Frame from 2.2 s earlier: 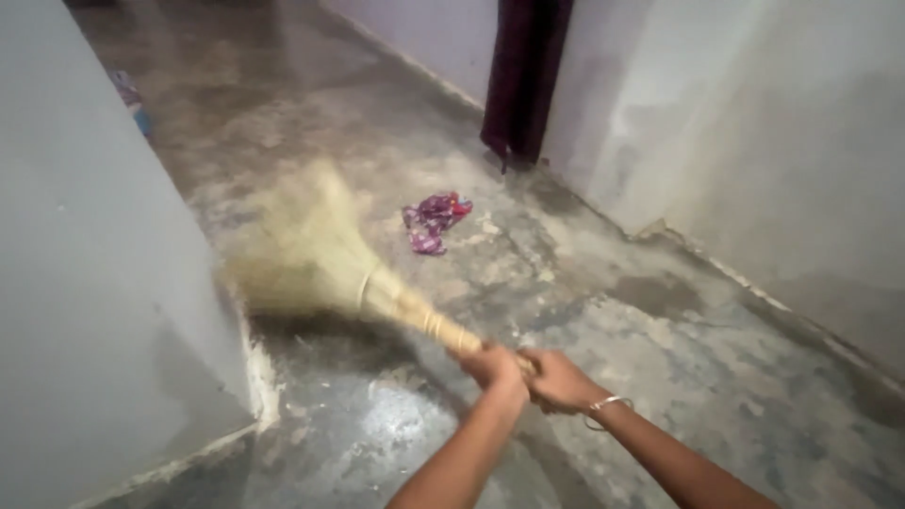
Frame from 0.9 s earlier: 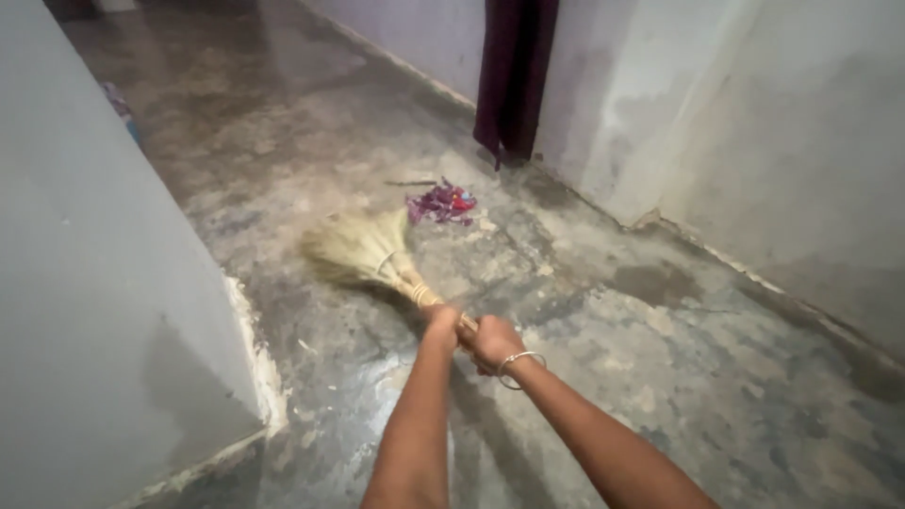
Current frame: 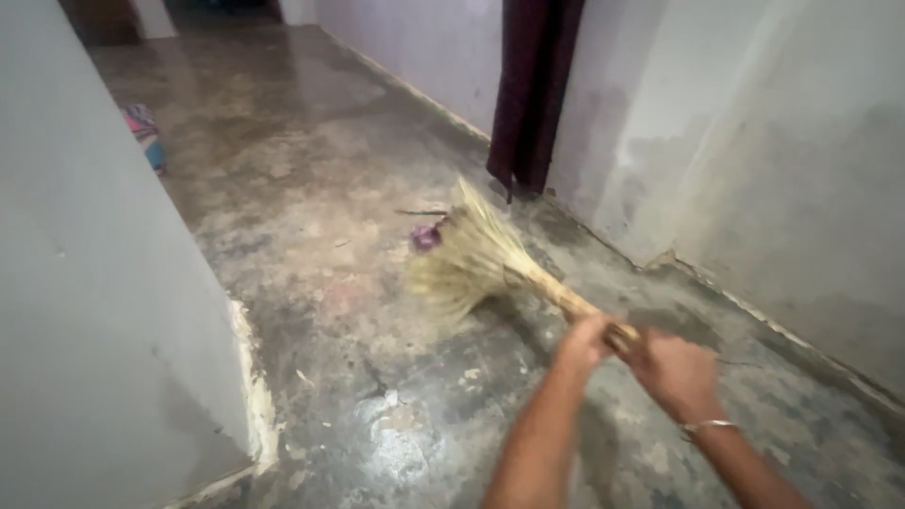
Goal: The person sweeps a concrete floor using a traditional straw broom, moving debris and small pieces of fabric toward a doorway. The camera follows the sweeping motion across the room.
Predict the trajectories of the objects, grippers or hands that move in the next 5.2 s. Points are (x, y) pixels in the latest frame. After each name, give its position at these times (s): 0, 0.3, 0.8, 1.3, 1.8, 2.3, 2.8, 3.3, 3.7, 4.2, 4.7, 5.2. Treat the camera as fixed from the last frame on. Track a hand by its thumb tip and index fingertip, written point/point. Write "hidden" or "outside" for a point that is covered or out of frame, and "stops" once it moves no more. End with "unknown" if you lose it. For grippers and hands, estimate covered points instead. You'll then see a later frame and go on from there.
straw broom: (506, 266) (401, 241) (456, 274) (404, 291) (559, 218) (494, 294) (441, 274) (435, 281) (529, 329) (378, 284) (574, 279) (492, 251)
purple cloth piece with white patterned bands: (426, 238) (491, 217) (491, 217) (491, 217) (491, 217) (491, 217) (462, 205) (423, 217) (437, 206) (437, 206) (437, 206) (445, 192)
crumpled purple cloth scrap: (486, 207) (486, 207) (486, 207) (486, 207) (486, 207) (486, 207) (452, 191) (428, 212) (430, 191) (430, 191) (430, 191) (465, 185)
thin purple fabric strip: hidden hidden (433, 236) (433, 236) (433, 236) (433, 236) (372, 233) (320, 240) stops
left hand: (624, 309)/(624, 310) (517, 316)/(466, 314) (519, 321)/(489, 315) (500, 337)/(455, 337) (549, 373)/(528, 305) (449, 368)/(458, 345) (444, 333)/(441, 326) (447, 332)/(445, 314) (454, 397)/(468, 356) (376, 338)/(378, 329) (506, 334)/(517, 317) (510, 289)/(512, 283)
right hand: (625, 351)/(645, 342) (530, 354)/(533, 333) (513, 351)/(526, 347) (501, 368)/(513, 371) (504, 391)/(534, 384) (413, 372)/(418, 375) (421, 350)/(426, 354) (430, 350)/(437, 356) (432, 415)/(451, 398) (377, 343)/(364, 341) (494, 343)/(508, 336) (525, 290)/(510, 294)

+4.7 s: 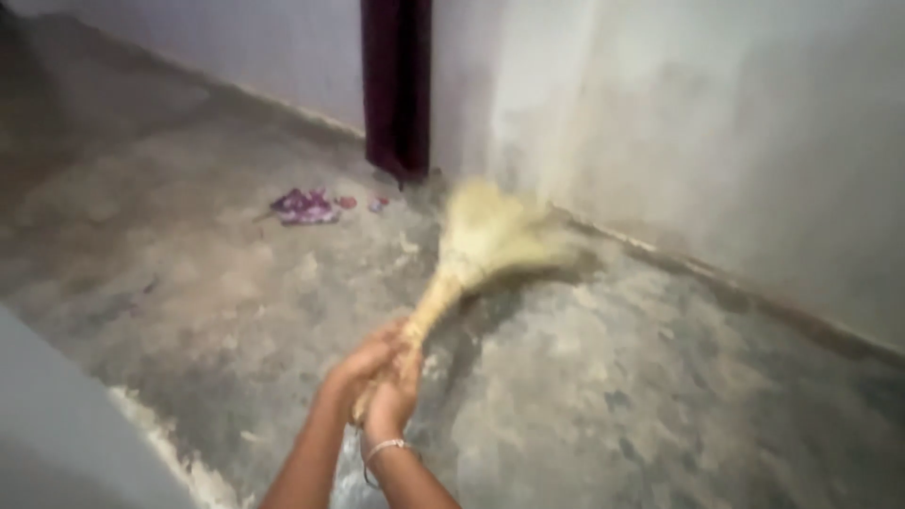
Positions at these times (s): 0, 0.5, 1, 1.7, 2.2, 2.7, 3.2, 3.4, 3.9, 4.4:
straw broom: (460, 271) (372, 262) (492, 262) (437, 190) (380, 208) (374, 219) (415, 203) (417, 215) (401, 142) (412, 191)
purple cloth piece with white patterned bands: (308, 216) (301, 212) (251, 197) stops
crumpled purple cloth scrap: (297, 201) (321, 201) (288, 201) stops
left hand: (407, 344)/(414, 322) (399, 297)/(401, 289) (458, 298)/(465, 289) (443, 252)/(443, 244) (412, 251)/(414, 254) (357, 282)/(362, 281) (391, 269)/(395, 270) (397, 258)/(402, 265) (425, 190)/(424, 181) (417, 249)/(409, 239)
right hand: (396, 360)/(408, 347) (414, 296)/(400, 304) (453, 305)/(444, 302) (446, 256)/(442, 253) (423, 262)/(416, 256) (354, 293)/(356, 287) (387, 277)/(386, 277) (391, 260)/(388, 257) (429, 194)/(420, 185) (417, 251)/(407, 241)

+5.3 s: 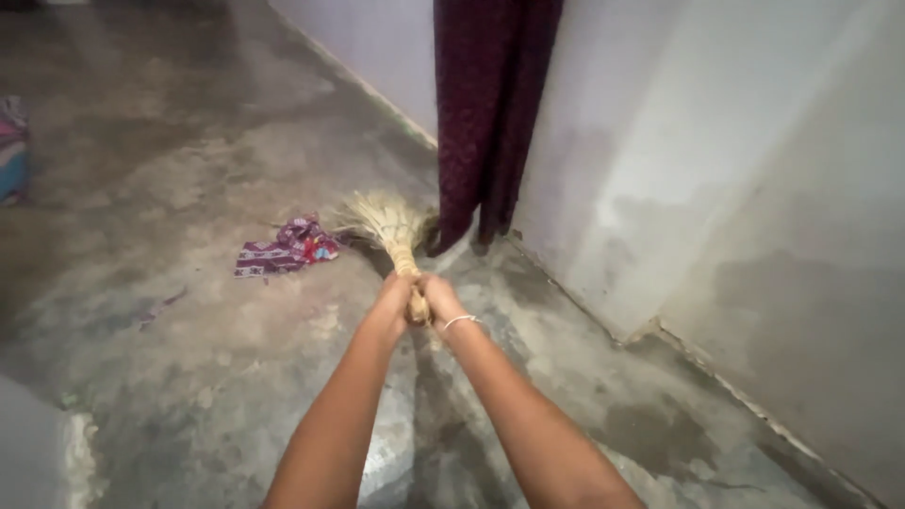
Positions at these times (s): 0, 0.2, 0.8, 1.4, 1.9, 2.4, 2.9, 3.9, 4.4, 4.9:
straw broom: (396, 238) (410, 199) (385, 215) (401, 228) (418, 246) (394, 237) (331, 343) (339, 387) (375, 468) (251, 463)
purple cloth piece with white patterned bands: (267, 259) (267, 259) (267, 259) (267, 259) (267, 259) (267, 259) (267, 259) (111, 430) hidden hidden
crumpled purple cloth scrap: (300, 233) (300, 233) (300, 233) (300, 233) (300, 233) (300, 233) (300, 233) (118, 357) hidden hidden
left hand: (415, 276)/(416, 271) (420, 252)/(420, 247) (420, 256)/(415, 244) (410, 286)/(413, 275) (385, 313)/(393, 288) (373, 328)/(370, 299) (327, 406)/(333, 397) (347, 491)/(343, 468) outside outside
right hand: (417, 279)/(405, 277) (423, 256)/(411, 251) (418, 259)/(405, 263) (395, 286)/(384, 277) (383, 318)/(377, 311) (374, 331)/(380, 328) (325, 411)/(306, 413) (363, 494)/(340, 498) outside outside

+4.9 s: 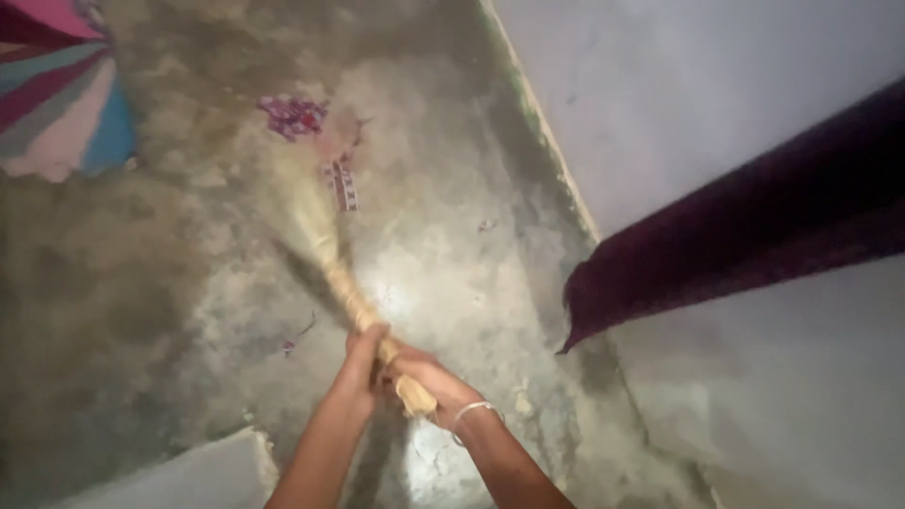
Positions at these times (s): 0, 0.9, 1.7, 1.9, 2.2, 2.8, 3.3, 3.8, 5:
straw broom: (325, 254) (313, 289) (337, 260) (182, 316) (197, 369) (80, 356) (247, 321) (94, 390) outside
thin purple fabric strip: (297, 336) hidden hidden (350, 195) (360, 216) stops
left hand: (379, 328)/(387, 336) (365, 369)/(348, 355) (373, 356)/(368, 345) (305, 371)/(285, 365) (294, 367)/(296, 372) (223, 408)/(172, 416) (301, 397)/(302, 394) (226, 413)/(200, 415) (113, 363)/(17, 390)
right hand: (388, 368)/(371, 351) (359, 391)/(356, 376) (367, 367)/(367, 362) (303, 396)/(292, 389) (286, 383)/(287, 392) (229, 425)/(218, 420) (303, 409)/(304, 416) (244, 428)/(232, 429) (129, 367)/(131, 382)

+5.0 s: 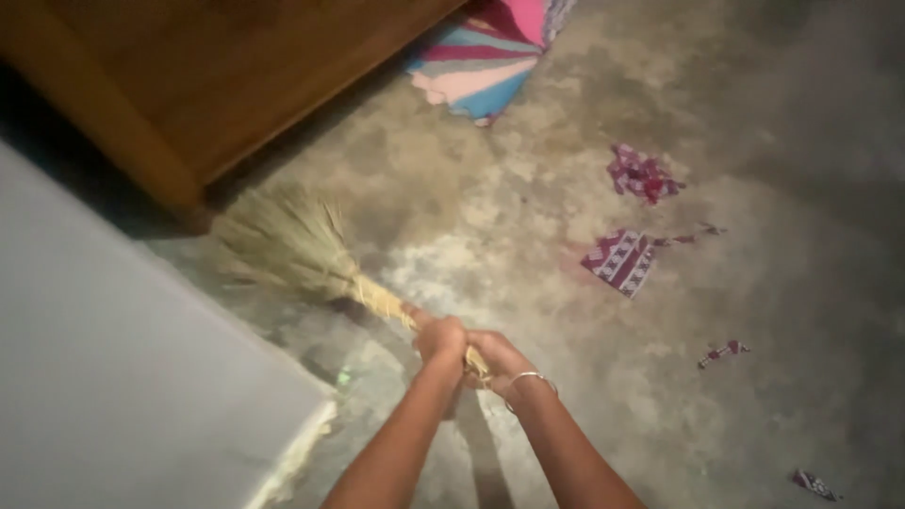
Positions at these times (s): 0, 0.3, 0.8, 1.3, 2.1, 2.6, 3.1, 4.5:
straw broom: (332, 273) (380, 212) (313, 254) (408, 198) (300, 197) (431, 151) (538, 187) (434, 184)
left hand: (451, 325)/(400, 304) (435, 282)/(401, 252) (419, 286)/(362, 285) (440, 303)/(422, 280) (366, 240)/(348, 233) (476, 229)/(461, 216) (540, 235)/(522, 204) (492, 253)/(464, 215)
right hand: (459, 334)/(451, 344) (435, 292)/(424, 300) (417, 292)/(417, 309) (445, 321)/(433, 314) (375, 250)/(367, 255) (484, 243)/(468, 245) (541, 238)/(517, 242) (490, 267)/(484, 269)

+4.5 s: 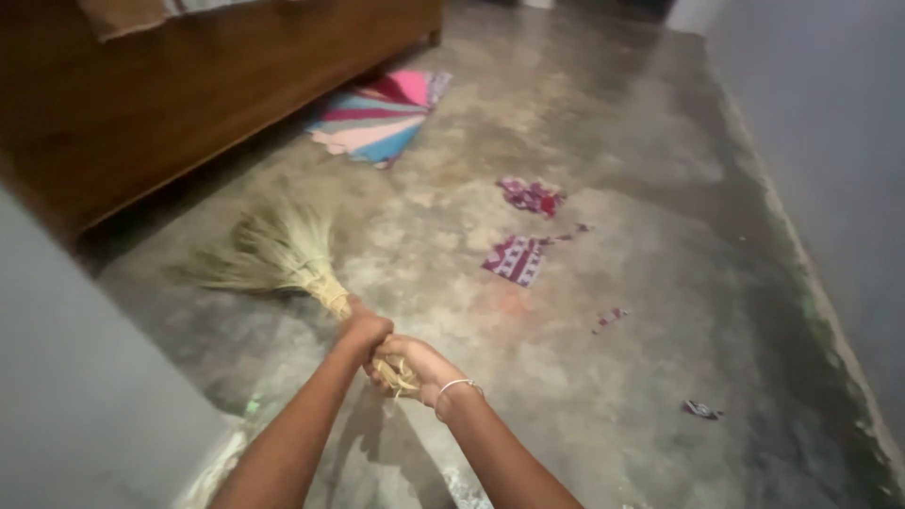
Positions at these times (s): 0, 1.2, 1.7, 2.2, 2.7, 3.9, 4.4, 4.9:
straw broom: (304, 271) (520, 297) (473, 349) (539, 330) (334, 324) (483, 333) (480, 311) (602, 375)
purple cloth piece with white patterned bands: (515, 259) (515, 259) (515, 259) (637, 380) (599, 316) (599, 316) (599, 316) (656, 311)
crumpled purple cloth scrap: (527, 195) (569, 246) (584, 236) stops
red and blue wrapper: (547, 204) (586, 257) (624, 232) stops
left hand: (385, 328)/(349, 296) (561, 365)/(543, 336) (587, 433)/(525, 406) (567, 412)/(541, 362) (438, 350)/(387, 339) (581, 428)/(534, 383) (568, 423)/(516, 385) outside/(632, 463)
right hand: (380, 346)/(374, 349) (549, 382)/(543, 379) (602, 468)/(585, 453) (545, 438)/(538, 432) (445, 376)/(433, 374) (571, 456)/(560, 454) (562, 459)/(555, 435) outside

